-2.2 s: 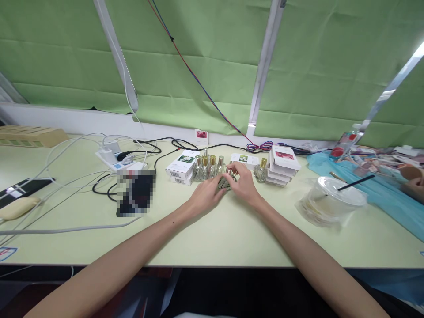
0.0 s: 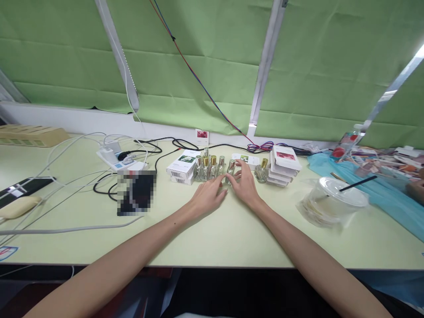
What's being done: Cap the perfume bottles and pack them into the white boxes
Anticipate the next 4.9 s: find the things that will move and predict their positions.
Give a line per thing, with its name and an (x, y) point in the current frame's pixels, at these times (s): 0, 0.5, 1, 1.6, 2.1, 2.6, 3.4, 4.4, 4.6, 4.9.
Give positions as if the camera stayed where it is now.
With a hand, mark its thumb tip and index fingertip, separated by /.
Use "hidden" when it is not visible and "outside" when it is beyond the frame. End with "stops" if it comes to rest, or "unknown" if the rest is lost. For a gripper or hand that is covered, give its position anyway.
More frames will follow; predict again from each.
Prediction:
left hand: (225, 189)/(227, 177) (225, 190)/(225, 179) (224, 187)/(225, 175) (206, 172)/(199, 154) (209, 175)/(202, 156) (210, 175)/(203, 158) (212, 176)/(206, 160) (209, 178)/(198, 157) (212, 180)/(204, 161) (212, 180)/(205, 162)

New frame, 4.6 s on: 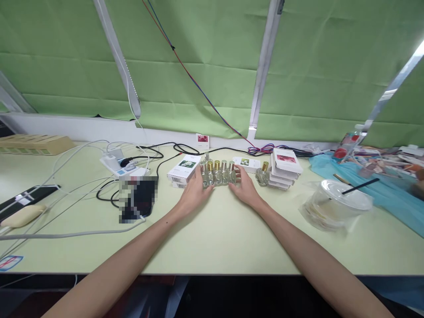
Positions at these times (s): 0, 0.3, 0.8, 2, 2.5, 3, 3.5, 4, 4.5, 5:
silver-capped glass perfume bottle: (233, 175) (232, 174) (234, 172) (236, 170) (235, 169) (233, 166) (230, 163) stops
row of three glass perfume bottles: (218, 174) (218, 174) (220, 174) (223, 174) (226, 174) stops
silver-capped glass perfume bottle: (205, 176) (206, 177) (208, 177) (211, 180) (216, 182) (221, 183) stops
white perfume box with green floral picture: (184, 167) (184, 167) (184, 167) (184, 167) (184, 167) (184, 167) (184, 167) (184, 167) (188, 167) (195, 155)
left hand: (214, 184)/(205, 165) (214, 184)/(206, 166) (211, 191)/(206, 167) (212, 187)/(212, 172) (217, 191)/(216, 179) (222, 191)/(218, 180) (223, 187)/(217, 173) (196, 170)/(184, 156) (194, 172)/(179, 157) (204, 165)/(188, 149)
right hand: (230, 183)/(232, 165) (231, 181)/(232, 167) (233, 181)/(232, 167) (233, 183)/(235, 164) (236, 181)/(236, 165) (237, 182)/(237, 162) (237, 177)/(237, 161) (237, 174)/(234, 165) stops

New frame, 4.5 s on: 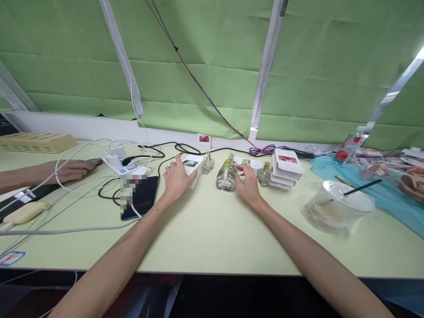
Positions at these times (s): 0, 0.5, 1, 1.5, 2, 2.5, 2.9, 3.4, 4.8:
white perfume box with green floral picture: (191, 166) (198, 153) (217, 161) (222, 166) (228, 172) (223, 178) (220, 181) (218, 186) (211, 186)
left hand: (196, 171)/(181, 156) (205, 165)/(190, 148) (219, 177)/(208, 157) (222, 183)/(215, 160) (227, 192)/(223, 165) (228, 193)/(225, 166) (226, 191)/(228, 163) (224, 182)/(217, 167) (208, 176)/(210, 173)
right hand: (238, 174)/(234, 169) (240, 172)/(236, 167) (238, 170)/(234, 166) (241, 170)/(236, 167) (253, 167)/(244, 163) (243, 169)/(242, 167) (234, 175)/(235, 169) (234, 177)/(231, 174) (234, 173)/(235, 171)

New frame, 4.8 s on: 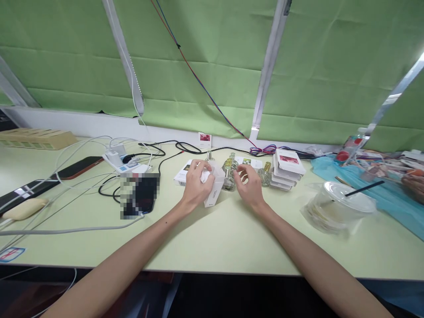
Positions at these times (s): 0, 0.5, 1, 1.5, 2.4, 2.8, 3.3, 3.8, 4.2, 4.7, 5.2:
silver-capped glass perfume bottle: (228, 183) (228, 182) (231, 181) (232, 183) (234, 184) (237, 185) (241, 185) (242, 185) (240, 186) (237, 185) (234, 185)
white perfume box with green floral picture: (213, 185) (214, 185) (215, 185) (219, 183) (220, 186) (220, 187) (222, 192) stops
left hand: (209, 175)/(212, 172) (216, 172)/(212, 172) (220, 176)/(213, 172) (224, 184)/(219, 177) (225, 187)/(223, 181) (226, 189)/(222, 183) (230, 197)/(223, 190) (231, 202)/(223, 193) (231, 200)/(224, 192) (234, 199)/(225, 187) (235, 197)/(226, 185)
right hand: (235, 172)/(236, 170) (228, 181)/(230, 175) (231, 182)/(232, 179) (230, 181)/(231, 178) (231, 177)/(233, 180) (232, 179)/(240, 182) (238, 182)/(239, 178) (239, 181)/(239, 174) (240, 178)/(243, 170) (237, 176)/(241, 170) (237, 175)/(240, 170)

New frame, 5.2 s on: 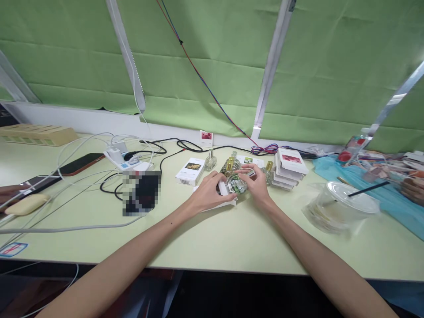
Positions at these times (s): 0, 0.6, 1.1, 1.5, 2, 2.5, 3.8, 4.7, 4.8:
left hand: (237, 195)/(227, 183) (238, 193)/(229, 180) (238, 193)/(230, 177) (237, 192)/(229, 176) (240, 199)/(233, 175) (235, 204)/(232, 174) (239, 200)/(236, 174) (240, 199)/(230, 177) (240, 200)/(230, 177)
right hand: (239, 173)/(242, 169) (236, 174)/(240, 170) (234, 174)/(236, 172) (232, 175)/(234, 172) (231, 176)/(234, 173) (232, 175)/(235, 173) (242, 167)/(235, 170) (241, 168)/(238, 170) (241, 168)/(239, 170)

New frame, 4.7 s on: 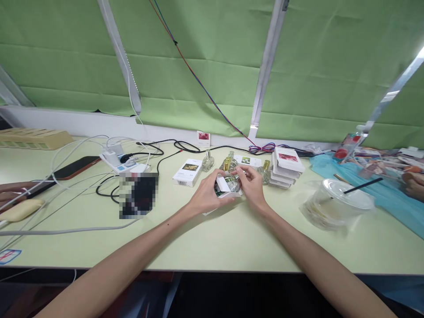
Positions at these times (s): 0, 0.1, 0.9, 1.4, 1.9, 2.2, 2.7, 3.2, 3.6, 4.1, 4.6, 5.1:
left hand: (237, 199)/(227, 177) (237, 200)/(227, 177) (236, 199)/(227, 178) (234, 197)/(225, 177) (236, 198)/(226, 179) (234, 197)/(226, 179) (233, 196)/(226, 179) (233, 196)/(226, 179) (234, 195)/(225, 178) (237, 198)/(224, 175) (233, 190)/(220, 172) (228, 186)/(220, 169)
right hand: (237, 168)/(235, 170) (237, 168)/(235, 170) (236, 170)/(233, 172) (235, 172)/(233, 174) (229, 175)/(230, 175) (226, 177)/(226, 176) (225, 178)/(225, 178) (224, 178)/(224, 179) (228, 175)/(225, 177) (246, 166)/(238, 168) (237, 172)/(232, 167) (237, 173)/(232, 170)

